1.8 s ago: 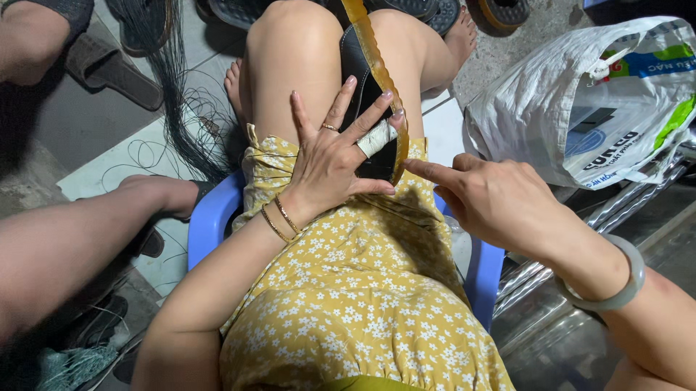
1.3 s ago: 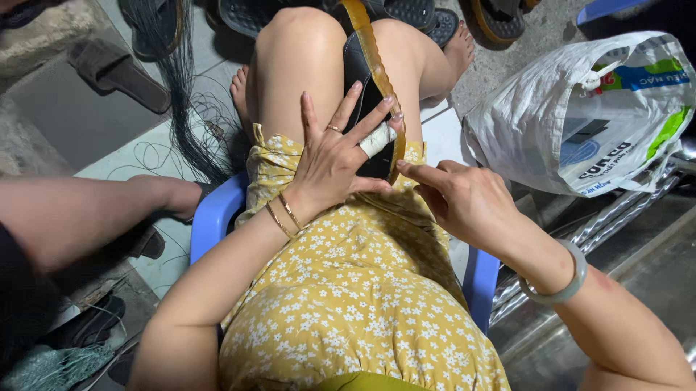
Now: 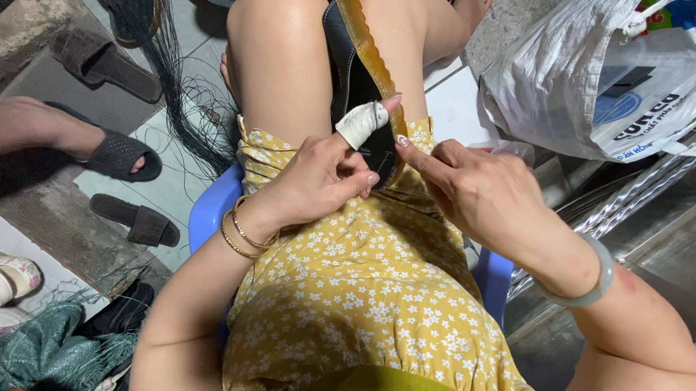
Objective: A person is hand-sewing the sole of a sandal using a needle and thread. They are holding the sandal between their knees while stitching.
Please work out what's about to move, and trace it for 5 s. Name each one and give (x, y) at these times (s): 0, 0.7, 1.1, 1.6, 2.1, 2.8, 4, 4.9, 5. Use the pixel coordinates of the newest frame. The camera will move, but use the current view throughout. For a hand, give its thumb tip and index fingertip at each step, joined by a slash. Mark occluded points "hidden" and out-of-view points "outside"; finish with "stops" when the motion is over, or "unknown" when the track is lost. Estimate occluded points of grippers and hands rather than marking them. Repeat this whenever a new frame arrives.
black sandal with amber sole: (364, 76) (351, 78) (353, 75) (353, 75) (353, 75) (353, 75) (353, 75) (345, 81) (343, 90)
wooden-handled stitching awl: hidden hidden (443, 177) (448, 194) (444, 193) (436, 196) (448, 197) (390, 104) (391, 129)
strand of dark sewing thread: (375, 157) (419, 174) (302, 107) (294, 105) (297, 106) (293, 104) (286, 131) hidden hidden
left hand: (375, 183)/(393, 103) (364, 149)/(396, 130) (348, 158)/(329, 130) (366, 157)/(390, 121) (395, 165)/(410, 133) (350, 157)/(371, 121) (141, 37)/(164, 62) (149, 191)/(105, 167) (147, 204)/(103, 186)
right hand: (427, 187)/(401, 150) (492, 243)/(458, 184) (409, 172)/(410, 181) (439, 156)/(429, 170) (420, 176)/(406, 169) (423, 161)/(398, 162) (449, 151)/(454, 184) (368, 117)/(369, 55) (373, 131)/(384, 69)

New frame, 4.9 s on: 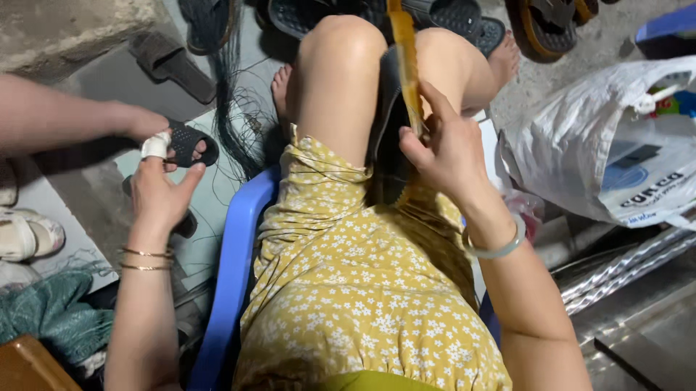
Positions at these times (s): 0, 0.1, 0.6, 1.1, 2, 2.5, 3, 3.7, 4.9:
wooden-handled stitching awl: (427, 133) (424, 155) (455, 146) (448, 146) (461, 153) (458, 175) (338, 199) (567, 144) (437, 226)
smartphone in blue flip case: hidden hidden hidden hidden hidden (62, 265) (166, 244) (415, 218) (386, 141)
left hand: (195, 173)/(164, 144) (194, 182)/(162, 160) outside outside (83, 240)/(106, 190) (26, 205)/(26, 130) (73, 203)/(192, 297) (217, 107)/(323, 191) (365, 154)/(415, 123)
right hand: (406, 140)/(417, 89) (408, 153)/(428, 103) (438, 136)/(445, 106) (464, 117)/(454, 115) (470, 114)/(466, 112) (486, 116)/(474, 116) (284, 220)/(267, 194) (503, 165)/(478, 134) (437, 187)/(422, 173)

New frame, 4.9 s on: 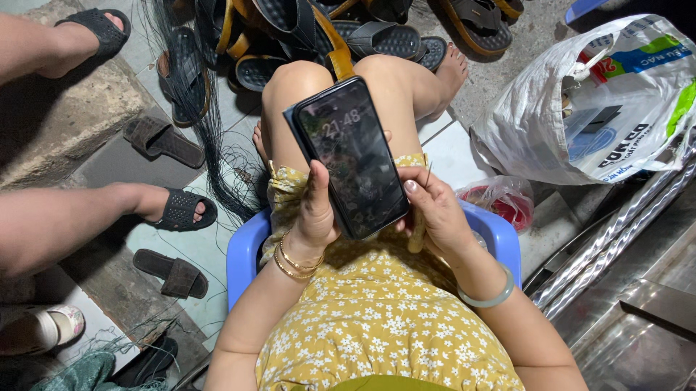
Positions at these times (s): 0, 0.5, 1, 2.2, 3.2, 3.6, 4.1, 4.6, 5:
black sandal with amber sole: (341, 63) (341, 63) (341, 63) (341, 63) (347, 135) (351, 135) (354, 132) (356, 126) (354, 132)
wooden-handled stitching awl: (419, 223) (418, 235) (450, 205) (487, 187) hidden hidden hidden (392, 185) (404, 193)
smartphone in blue flip case: (350, 157) (375, 163) (425, 129) (457, 150) (446, 145) stops
left hand: (328, 170)/(369, 136) (342, 169)/(350, 137) (349, 164)/(318, 111) (339, 196)/(330, 176) (379, 233)/(371, 157) (379, 230)/(375, 154) (385, 230)/(381, 153) (386, 224)/(385, 152) (383, 223)/(368, 168)
right hand: (408, 187)/(393, 179) (415, 206)/(390, 193) (457, 167)/(437, 169) (470, 151)/(467, 157) (431, 214)/(395, 188) (427, 212)/(396, 185) (425, 208)/(396, 181) (415, 205)/(400, 191) (415, 210)/(410, 197)

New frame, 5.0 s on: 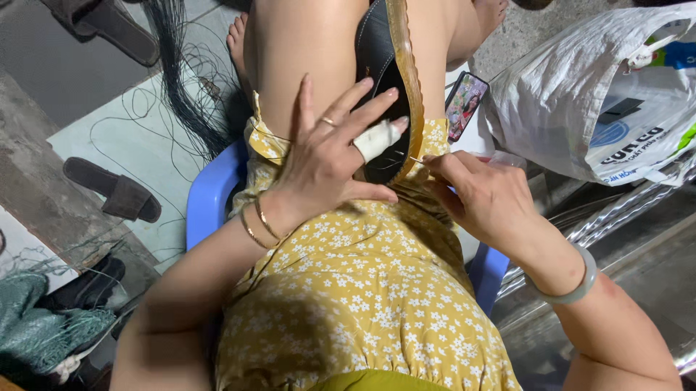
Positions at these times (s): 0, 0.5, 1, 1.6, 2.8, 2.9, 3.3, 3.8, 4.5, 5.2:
black sandal with amber sole: (389, 76) (397, 80) (397, 80) (392, 91) stops
wooden-handled stitching awl: (426, 164) hidden hidden (538, 214) (471, 192) (435, 199) (418, 190) (447, 215) (455, 182) (563, 179)
strand of dark sewing thread: (277, 138) (396, 164) (391, 155) (434, 170) (325, 110) (324, 112) (324, 110) (329, 113) (336, 115) (428, 160)
left hand: (396, 197)/(399, 131) (406, 185)/(377, 171) (388, 170)/(398, 146) (396, 168)/(407, 143) (355, 158)/(379, 127) (354, 158)/(378, 129) (352, 159)/(376, 131) (396, 183)/(410, 156) (302, 109)/(321, 99) (326, 62)/(367, 62)
right hand: (433, 186)/(433, 171) (429, 192)/(422, 153) (429, 188)/(420, 152) (528, 233)/(480, 191) (434, 196)/(440, 196) (410, 224)/(432, 195) (393, 224)/(428, 185) (449, 187)/(409, 173) (434, 177)/(431, 168) (527, 165)/(515, 186)

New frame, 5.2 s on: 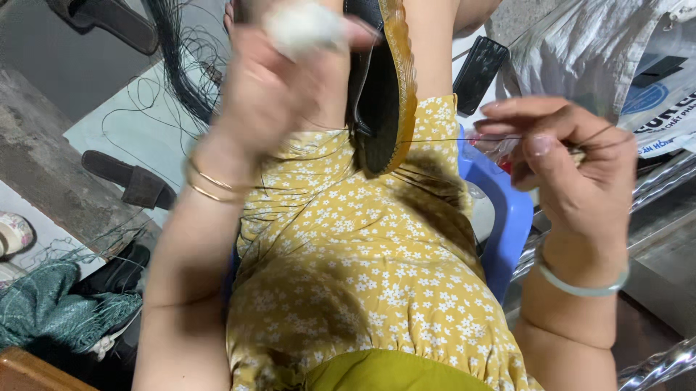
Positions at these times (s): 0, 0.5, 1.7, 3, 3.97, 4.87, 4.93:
wooden-handled stitching awl: (574, 154) hidden hidden (581, 199) hidden (471, 192) (473, 187)
strand of dark sewing thread: (430, 140) (317, 114) (285, 118) (453, 150) (318, 78) (307, 82) (309, 75)
left hand: (313, 41)/(357, 38) (47, 74)/(43, 131) (406, 180)/(420, 90) (402, 143)/(383, 132) (411, 153)/(412, 127) outside outside
right hand: (534, 140)/(522, 165) (490, 163)/(465, 114) (451, 168)/(430, 145) (563, 205)/(514, 171) (474, 177)/(463, 145) (482, 135)/(491, 166) (499, 136)/(501, 166)

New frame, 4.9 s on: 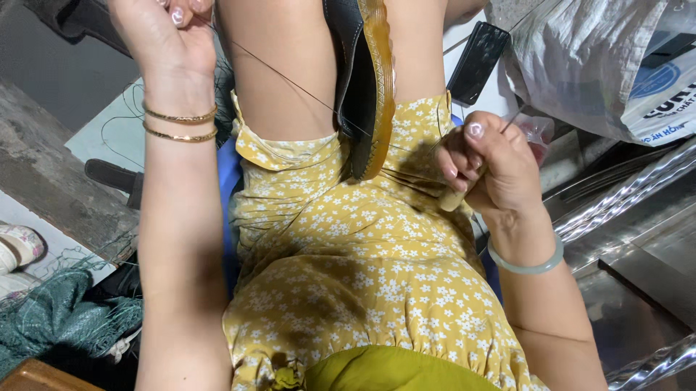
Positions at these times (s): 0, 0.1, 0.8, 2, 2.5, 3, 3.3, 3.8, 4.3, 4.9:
wooden-handled stitching awl: (462, 187) (463, 181) (384, 85) hidden (397, 132) (408, 140) (456, 155) (542, 184) (504, 203) (458, 226)
strand of dark sewing thread: (294, 84) (294, 77) (296, 126) (265, 144) (265, 144) (340, 138) (381, 134) (430, 147) (309, 108) (305, 107)
left hand: outside/(156, 1) outside (127, 102)/(126, 95) (374, 180)/(388, 96) (383, 177)/(404, 91) (372, 180)/(358, 183) (375, 157)/(379, 125) (381, 142)/(365, 141) (252, 82)/(232, 82) (411, 197)/(398, 166)
right hand: (471, 129)/(482, 159) (486, 129)/(492, 159) (375, 87)/(383, 12) (445, 173)/(415, 140) (423, 166)/(412, 147) (431, 160)/(433, 153) (426, 166)/(407, 121) (526, 199)/(483, 161) (475, 177)/(468, 175) (434, 199)/(406, 178)

